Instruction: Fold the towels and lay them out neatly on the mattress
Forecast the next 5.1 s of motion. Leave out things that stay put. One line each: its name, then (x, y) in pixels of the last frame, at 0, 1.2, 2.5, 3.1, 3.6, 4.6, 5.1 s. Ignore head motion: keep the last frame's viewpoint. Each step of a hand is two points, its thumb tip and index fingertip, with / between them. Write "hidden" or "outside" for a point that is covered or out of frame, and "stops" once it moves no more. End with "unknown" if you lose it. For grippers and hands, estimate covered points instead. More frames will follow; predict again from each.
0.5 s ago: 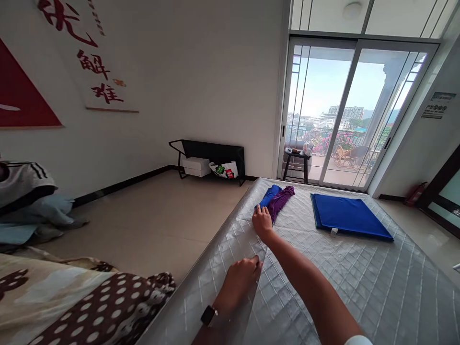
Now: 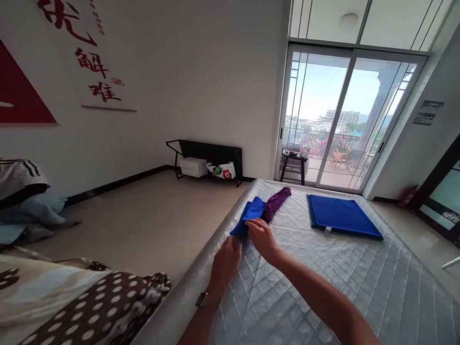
blue towel: (249, 218) outside outside outside outside (311, 299) (309, 304)
left hand: (236, 240)/(238, 241) (309, 313)/(304, 299) (236, 303)/(237, 286) (154, 311)/(145, 298) unknown
right hand: (248, 226)/(239, 222) outside outside unknown

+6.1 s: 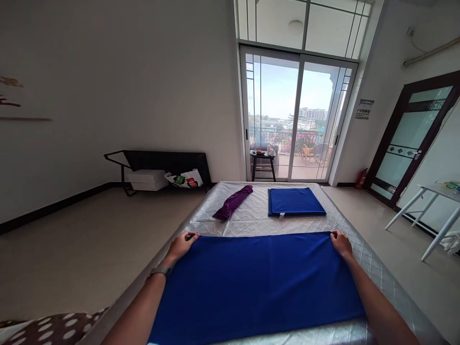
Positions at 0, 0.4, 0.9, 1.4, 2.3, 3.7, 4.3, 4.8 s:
left hand: (198, 233)/(197, 236) (193, 237)/(196, 232) (210, 247)/(208, 235) (212, 246)/(208, 235) unknown
right hand: (332, 233)/(331, 232) (333, 232)/(333, 231) (310, 238)/(309, 230) (314, 236)/(314, 227) (322, 238)/(324, 229) (325, 237)/(330, 229) (271, 242)/(273, 231) (314, 238)/(317, 229)

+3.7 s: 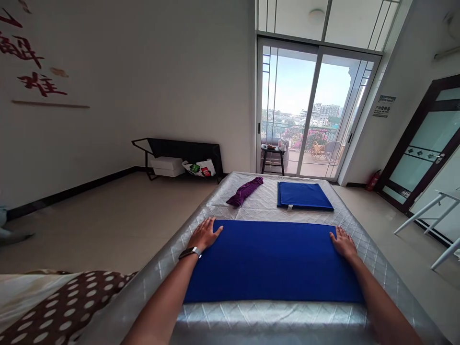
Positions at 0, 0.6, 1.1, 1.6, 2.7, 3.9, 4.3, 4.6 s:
left hand: (221, 226)/(215, 219) (222, 226)/(217, 219) (221, 226)/(215, 219) (229, 216)/(225, 216) (223, 229)/(217, 219) (216, 227)/(215, 220) (219, 248)/(219, 236) (216, 258)/(215, 242)
right hand: (332, 232)/(337, 225) (279, 231)/(282, 222) (321, 232)/(323, 224) (329, 232)/(333, 225) (310, 228)/(312, 221) (327, 232)/(330, 225) (314, 229)/(316, 220) (254, 245)/(261, 230)

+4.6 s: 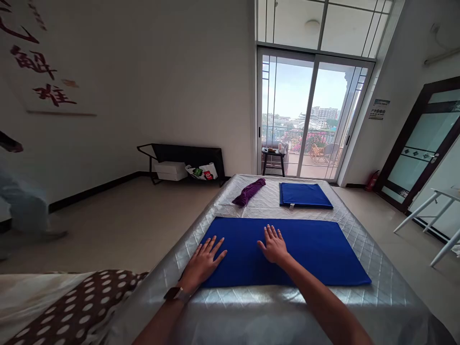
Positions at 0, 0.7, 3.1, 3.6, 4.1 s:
left hand: (224, 253)/(223, 238) (224, 252)/(222, 237) (226, 250)/(227, 242) (368, 288)/(371, 280) (369, 291)/(371, 282)
right hand: (259, 240)/(265, 226) (334, 249)/(337, 244) (328, 229)/(329, 222) (330, 226)/(330, 222) (333, 221)/(333, 222)

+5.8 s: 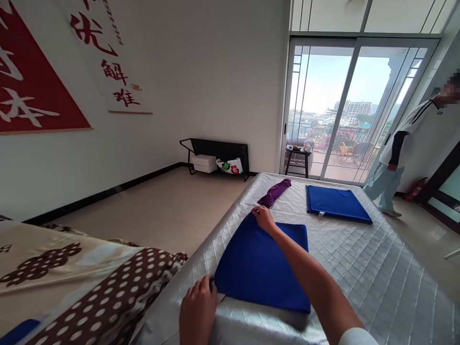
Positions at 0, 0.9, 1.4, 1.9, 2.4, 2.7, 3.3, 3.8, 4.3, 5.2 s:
blue towel: (267, 262) (340, 256) (381, 254) (317, 266) (318, 263) (323, 261) (355, 321) (345, 229) (323, 265) (323, 271)
left hand: (211, 284)/(216, 279) (377, 310)/(378, 307) (354, 281)/(354, 278) (282, 300)/(285, 297) (281, 290)/(283, 290) (279, 281)/(278, 275) (277, 238)/(270, 229) (293, 205)/(283, 199) (283, 281)/(279, 282) (292, 275)/(296, 273)
right hand: (253, 211)/(249, 211) (363, 186)/(361, 186) (356, 181)/(356, 180) (339, 274)/(335, 270) (378, 307)/(370, 305) (391, 302)/(381, 295) outside/(455, 277) (430, 232)/(414, 222) (378, 311)/(367, 308) (341, 276)/(343, 260)

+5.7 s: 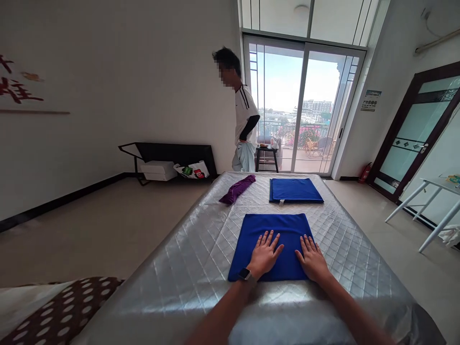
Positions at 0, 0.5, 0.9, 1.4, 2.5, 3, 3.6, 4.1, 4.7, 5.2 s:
left hand: (280, 246)/(277, 235) (248, 256)/(242, 241) (279, 232)/(277, 223) (269, 223)/(264, 216) (281, 221)/(278, 215) (259, 221)/(254, 214) (256, 220)/(251, 214) (296, 233)/(292, 223) (254, 242)/(245, 231) (253, 242)/(245, 230)
right hand: (296, 250)/(299, 236) (296, 230)/(300, 221) (296, 225)/(300, 217) (296, 224)/(300, 216) (295, 221)/(299, 214) (295, 221)/(299, 214) (298, 228)/(302, 219) (297, 230)/(301, 221) (298, 229)/(302, 220) (302, 253)/(305, 240)

